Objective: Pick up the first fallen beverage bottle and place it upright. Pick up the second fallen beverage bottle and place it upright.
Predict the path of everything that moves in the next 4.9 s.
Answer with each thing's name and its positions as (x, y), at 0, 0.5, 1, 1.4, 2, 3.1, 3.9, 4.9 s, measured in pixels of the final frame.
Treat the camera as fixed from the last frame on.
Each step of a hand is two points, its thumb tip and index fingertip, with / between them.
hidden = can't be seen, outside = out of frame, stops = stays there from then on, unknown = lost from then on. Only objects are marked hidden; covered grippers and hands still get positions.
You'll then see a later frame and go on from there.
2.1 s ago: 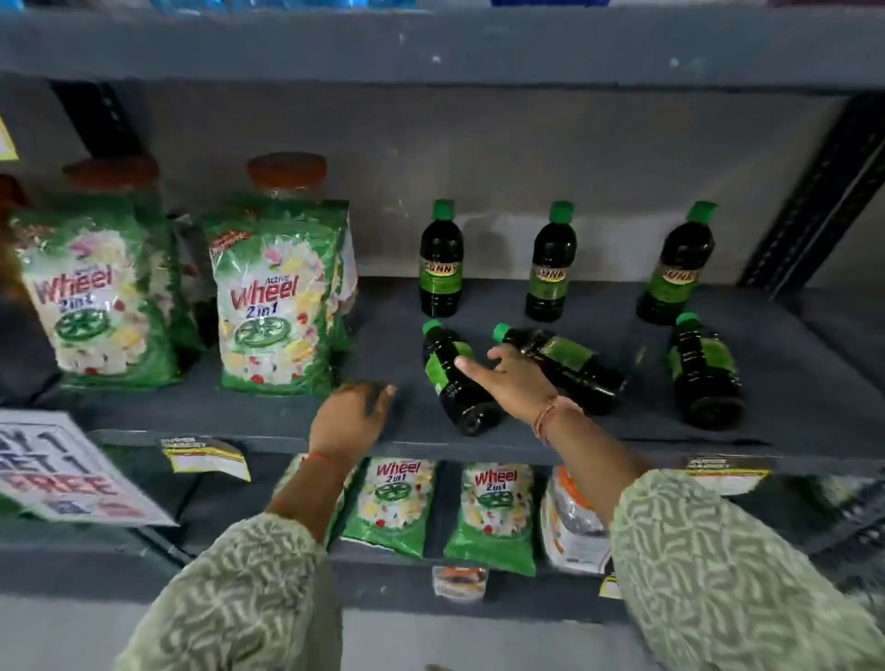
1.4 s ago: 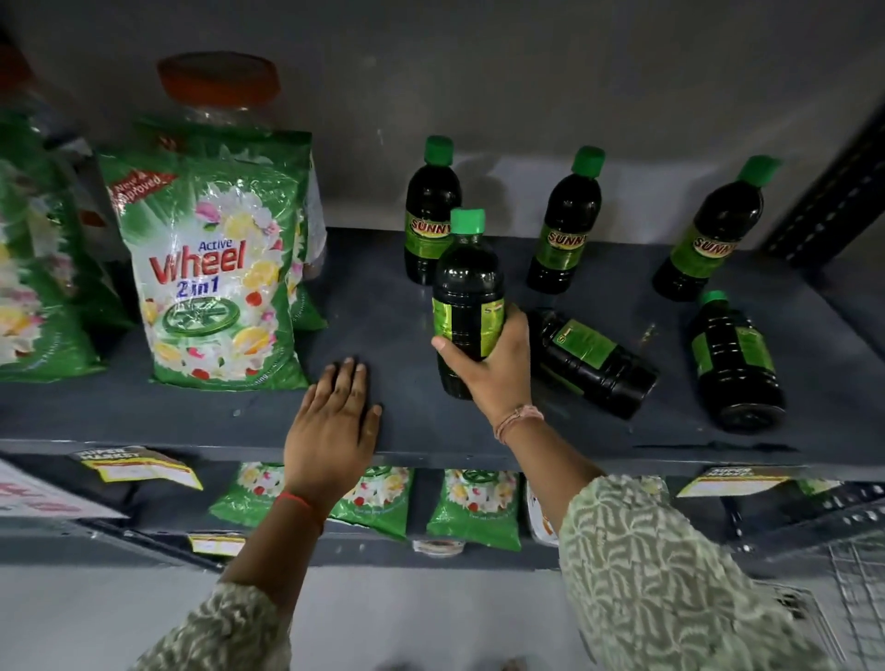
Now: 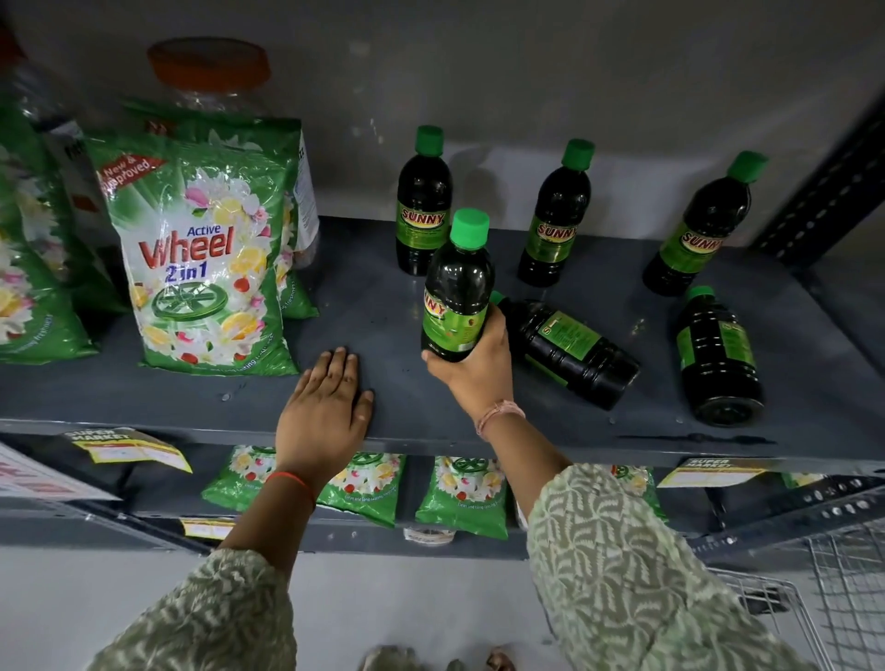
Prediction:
dark Sunny bottle with green cap: (456, 291) (460, 296) (484, 348) (480, 355) stops
dark Sunny bottle with green cap: (570, 350) (570, 350) (570, 350) (565, 343) (563, 300) (563, 307) (572, 341) (569, 353)
left hand: (368, 391)/(350, 351) (369, 392)/(349, 352) (366, 388)/(350, 351) (393, 381)/(379, 344) (398, 381)/(382, 346) (397, 379)/(383, 342) (397, 381)/(383, 345) (415, 387)/(403, 354)
right hand: (424, 354)/(476, 306) (441, 365)/(476, 321) (468, 427)/(497, 371) (524, 359)/(572, 309) (530, 334)/(584, 306) (539, 370)/(575, 332) (552, 416)/(568, 362) (669, 351)/(735, 346)

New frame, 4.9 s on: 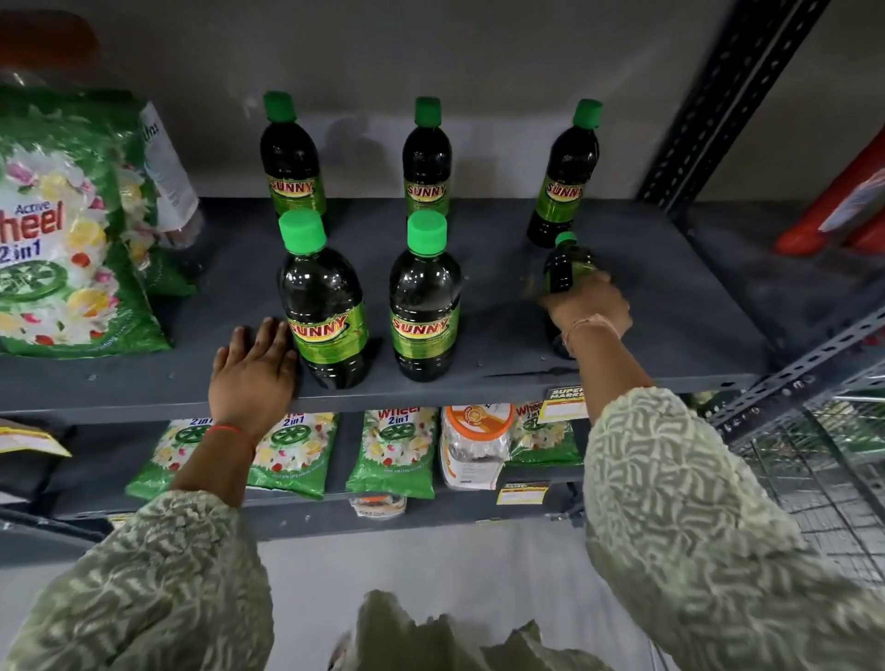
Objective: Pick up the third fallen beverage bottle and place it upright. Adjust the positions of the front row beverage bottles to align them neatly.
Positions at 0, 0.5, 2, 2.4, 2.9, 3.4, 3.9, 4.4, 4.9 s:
dark Sunny bottle with green cap: (425, 300) (425, 300) (425, 300) (425, 300) (425, 300) (425, 300) (421, 299) (487, 293) (493, 296)
dark Sunny bottle with green cap: (571, 288) (522, 261) (518, 271) (526, 296) (525, 299) (523, 299) (525, 295) (632, 292) (639, 292)
left hand: (289, 350)/(282, 322) (290, 352)/(285, 320) (290, 353)/(284, 319) (293, 353)/(284, 319) (290, 352)/(282, 318) (323, 398)/(308, 388) (451, 367)/(409, 335) (504, 360)/(466, 330) (454, 376)/(399, 357)
right hand: (536, 294)/(596, 285) (480, 298)/(547, 266) (472, 340)/(528, 293) (502, 362)/(528, 318) (503, 368)/(529, 318) (486, 376)/(540, 311) (497, 367)/(533, 324) (592, 361)/(627, 321) (540, 381)/(589, 341)

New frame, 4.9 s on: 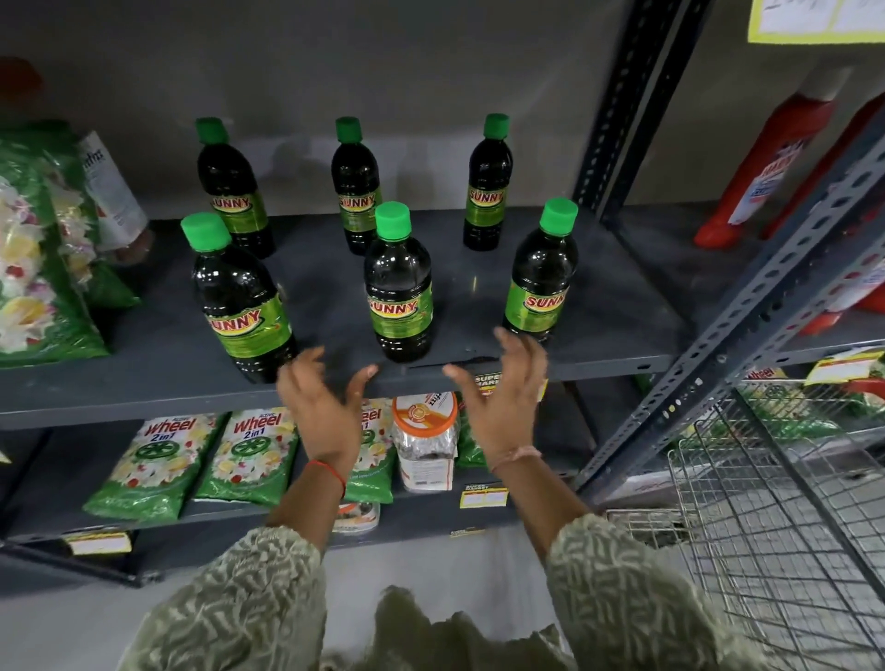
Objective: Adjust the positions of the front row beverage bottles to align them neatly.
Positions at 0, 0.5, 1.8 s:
dark Sunny bottle with green cap: (242, 303) (242, 301) (189, 298)
dark Sunny bottle with green cap: (398, 286) (400, 285) (377, 289)
left hand: (375, 366)/(324, 351) (299, 361)/(240, 334) (253, 357)/(190, 327)
right hand: (444, 362)/(494, 325) (386, 356)/(420, 312) (361, 359)/(401, 319)

